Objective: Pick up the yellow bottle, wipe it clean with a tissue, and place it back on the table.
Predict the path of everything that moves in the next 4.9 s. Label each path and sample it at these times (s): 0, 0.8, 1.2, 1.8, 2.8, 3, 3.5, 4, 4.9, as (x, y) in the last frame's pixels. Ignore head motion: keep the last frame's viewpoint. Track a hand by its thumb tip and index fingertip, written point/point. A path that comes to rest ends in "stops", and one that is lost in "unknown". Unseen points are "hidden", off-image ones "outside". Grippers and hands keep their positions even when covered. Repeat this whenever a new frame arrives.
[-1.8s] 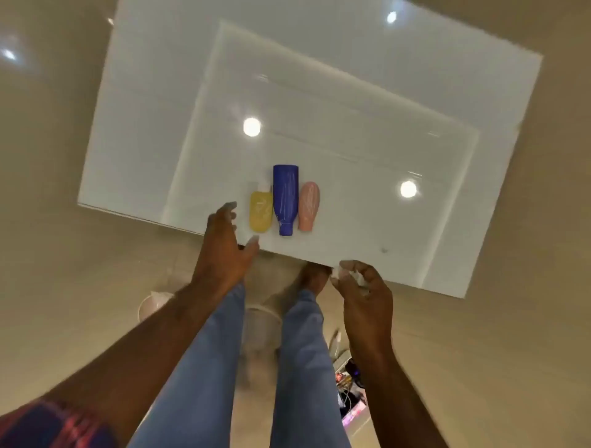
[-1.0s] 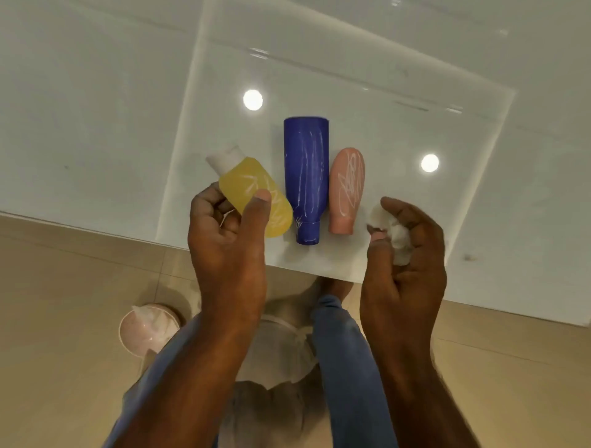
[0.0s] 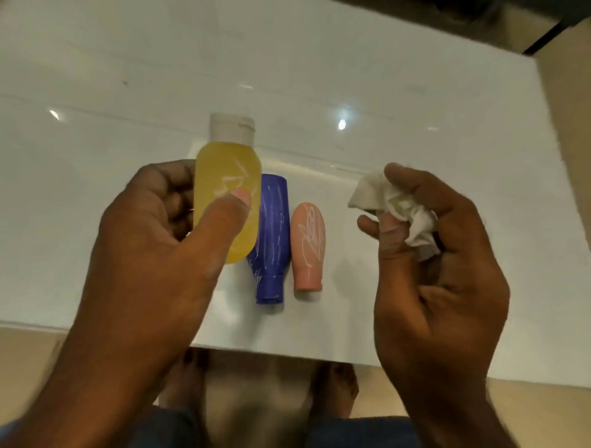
yellow bottle with white cap: (227, 189) (308, 256) (323, 229) (348, 245) (375, 278) (358, 279) (344, 282) (357, 269) (336, 258)
crumpled white tissue: (397, 208) (379, 249) (387, 211) (411, 244) (439, 258) (429, 257) (401, 297) (420, 264) (370, 309)
left hand: (242, 196)/(223, 170) (333, 257)/(306, 179) (337, 234)/(325, 207) (329, 226)/(350, 231) (354, 245)/(386, 243) (342, 250)/(363, 243) (329, 258)/(360, 251) (325, 246)/(358, 241) (312, 244)/(340, 228)
right hand: (389, 226)/(399, 180) (408, 235)/(391, 206) (378, 201)/(376, 172) (402, 235)/(390, 198) (427, 262)/(432, 217) (410, 252)/(410, 220) (382, 296)/(370, 279) (413, 270)/(410, 249) (356, 305)/(349, 298)

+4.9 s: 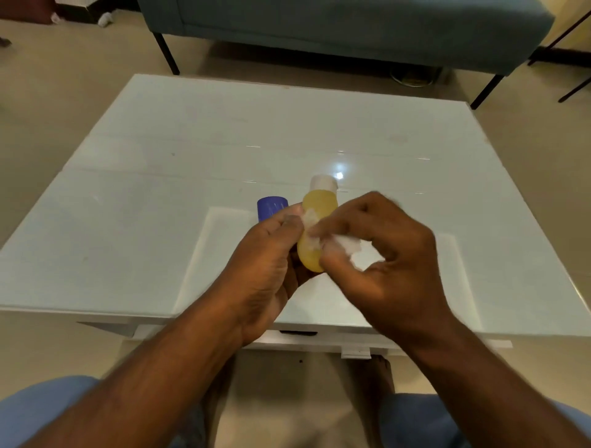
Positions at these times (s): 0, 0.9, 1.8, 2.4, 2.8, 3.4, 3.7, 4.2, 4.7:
yellow bottle with white cap: (316, 224) (307, 212) (339, 232) (317, 223) stops
crumpled white tissue: (334, 239) (329, 266) (374, 220) (341, 225) (352, 225) (345, 234) (335, 251) (369, 218) (337, 250)
left hand: (299, 213)/(317, 208) (288, 205)/(309, 209) (328, 220)/(339, 223) (305, 207)/(321, 216) (297, 211)/(309, 216) (295, 212)/(299, 219) (300, 210)/(305, 220) (310, 216)/(309, 221) (301, 215)/(309, 220)
right hand: (327, 241)/(320, 233) (325, 270)/(317, 265) (361, 226)/(360, 209) (342, 230)/(336, 216) (343, 233)/(342, 221) (338, 241)/(338, 227) (323, 257)/(322, 243) (353, 224)/(354, 207) (326, 255)/(321, 243)

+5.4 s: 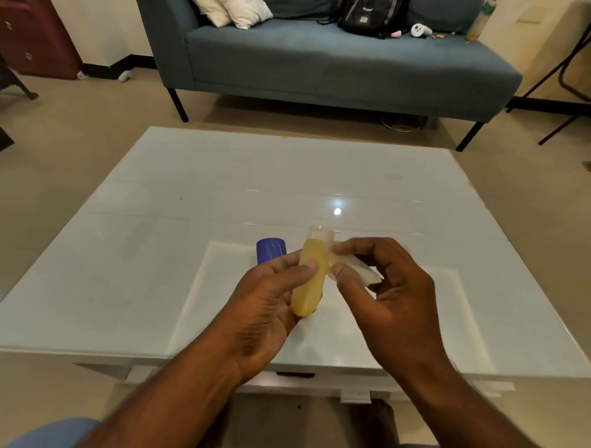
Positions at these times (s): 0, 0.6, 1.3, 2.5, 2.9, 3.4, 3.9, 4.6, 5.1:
yellow bottle with white cap: (311, 272) (295, 278) (294, 272) (293, 290) (283, 286) (288, 290) (290, 292) (283, 285) (298, 298)
crumpled white tissue: (353, 267) (331, 281) (305, 316) (332, 284) (319, 298) (318, 289) (317, 302) (307, 324) (339, 275)
left hand: (314, 266)/(310, 254) (277, 242)/(307, 247) (286, 238)/(310, 254) (286, 253)/(306, 257) (278, 249)/(302, 256) (288, 256)/(309, 264) (288, 257)/(307, 267) (277, 249)/(301, 266) (295, 254)/(312, 269)
right hand: (337, 270)/(340, 252) (321, 287)/(321, 270) (301, 316)/(297, 305) (320, 290)/(318, 279) (306, 306)/(309, 289) (314, 291)/(307, 273) (311, 304)/(302, 288) (297, 321)/(283, 306) (325, 279)/(322, 262)

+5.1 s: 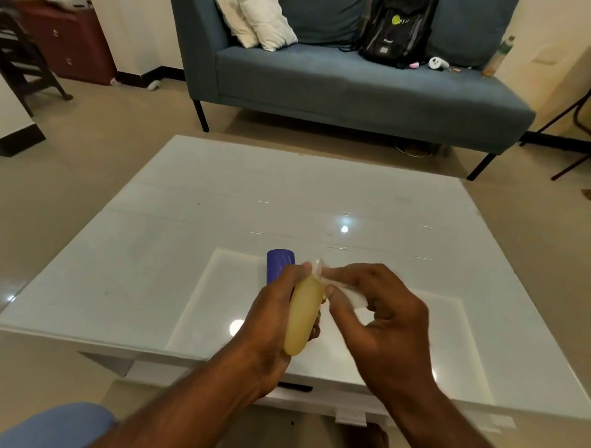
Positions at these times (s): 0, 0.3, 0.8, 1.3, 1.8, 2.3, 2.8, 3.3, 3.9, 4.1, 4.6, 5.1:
yellow bottle with white cap: (304, 309) (297, 306) (297, 296) (298, 316) (304, 308) (316, 300) (319, 318) (310, 316) (307, 312) (299, 316) (312, 311) (275, 294)
crumpled white tissue: (345, 290) (335, 298) (312, 336) (335, 305) (352, 291) (368, 291) (356, 278) (338, 288) (348, 289) (339, 295) (347, 291) (297, 345)
left hand: (305, 267)/(319, 283) (310, 268)/(316, 277) (312, 266)/(326, 282) (319, 275)/(319, 275) (329, 268)/(319, 268) (348, 310)/(340, 279) (328, 281)/(333, 276) (310, 270)/(312, 270) (311, 259)/(323, 293) (314, 258)/(333, 293) (309, 266)/(326, 282) (286, 247)/(312, 270)
right hand: (332, 294)/(330, 277) (324, 301)/(320, 283) (300, 337)/(290, 322) (325, 305)/(317, 289) (338, 294)/(335, 280) (356, 290)/(345, 278) (351, 279)/(349, 262) (331, 290)/(332, 277) (336, 285)/(336, 275) (328, 294)/(328, 282) (333, 289)/(333, 275) (288, 347)/(285, 335)

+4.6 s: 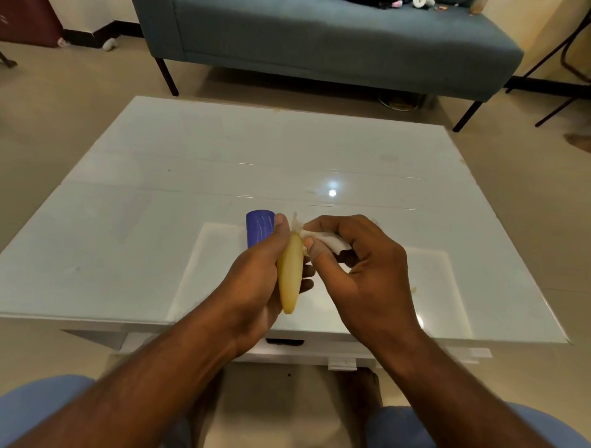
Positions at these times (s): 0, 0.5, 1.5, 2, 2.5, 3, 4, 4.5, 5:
yellow bottle with white cap: (291, 266) (242, 251) (267, 269) (258, 256) (268, 259) (268, 262) (249, 257) (260, 232) (307, 211)
crumpled white tissue: (325, 241) (274, 299) (306, 256) (282, 278) (320, 225) (327, 232) (291, 270) (313, 244) (334, 222)
left hand: (283, 219)/(305, 236) (257, 201)/(288, 223) (265, 208)/(308, 218) (247, 206)/(299, 218) (264, 203)/(292, 219) (275, 202)/(297, 212) (249, 202)/(280, 217) (227, 203)/(250, 206) (300, 218)/(300, 231)
right hand: (311, 241)/(310, 227) (266, 301)/(262, 290) (293, 261)/(292, 248) (267, 278)/(269, 268) (316, 232)/(308, 213) (325, 234)/(324, 223) (287, 272)/(289, 272) (309, 250)/(315, 256) (332, 229)/(337, 223)

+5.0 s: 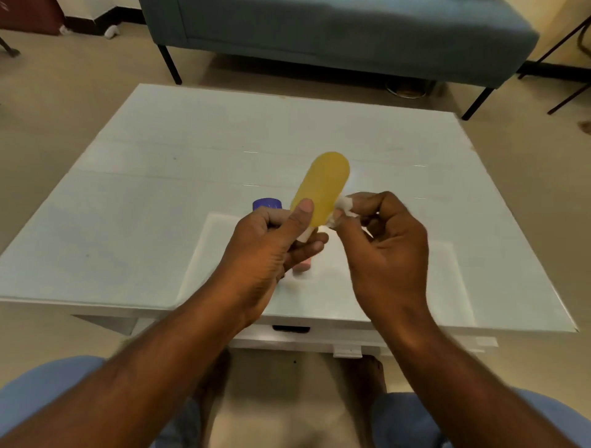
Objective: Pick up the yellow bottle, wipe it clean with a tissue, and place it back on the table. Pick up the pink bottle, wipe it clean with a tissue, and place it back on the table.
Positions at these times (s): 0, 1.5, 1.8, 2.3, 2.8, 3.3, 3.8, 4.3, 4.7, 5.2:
yellow bottle with white cap: (319, 194) (242, 234) (241, 235) (238, 238) (238, 238) (238, 238) (238, 238) (238, 238) hidden hidden
pink bottle: (302, 263) (302, 263) (302, 263) (309, 251) (317, 251) (332, 274) (340, 252) (334, 252) (320, 236) (317, 231)
crumpled white tissue: (343, 209) (327, 237) (340, 216) (343, 217) (349, 215) (354, 217) (360, 210) (323, 220) (325, 234) (325, 217)
left hand: (309, 204)/(308, 218) (255, 244)/(218, 218) (307, 257)/(280, 202) (319, 281)/(304, 202) (320, 277)/(296, 204) (304, 281)/(307, 248) (316, 213)/(322, 211) (312, 213)/(325, 206) (291, 197)/(307, 187) (280, 189)/(304, 186)
right hand: (341, 216)/(346, 210) (325, 231)/(329, 232) (344, 217)/(342, 217) (349, 222)/(346, 217) (354, 221)/(353, 216) (362, 218)/(358, 213) (368, 211)/(364, 207) (338, 225)/(329, 210) (329, 239)/(324, 228) (335, 221)/(329, 208)

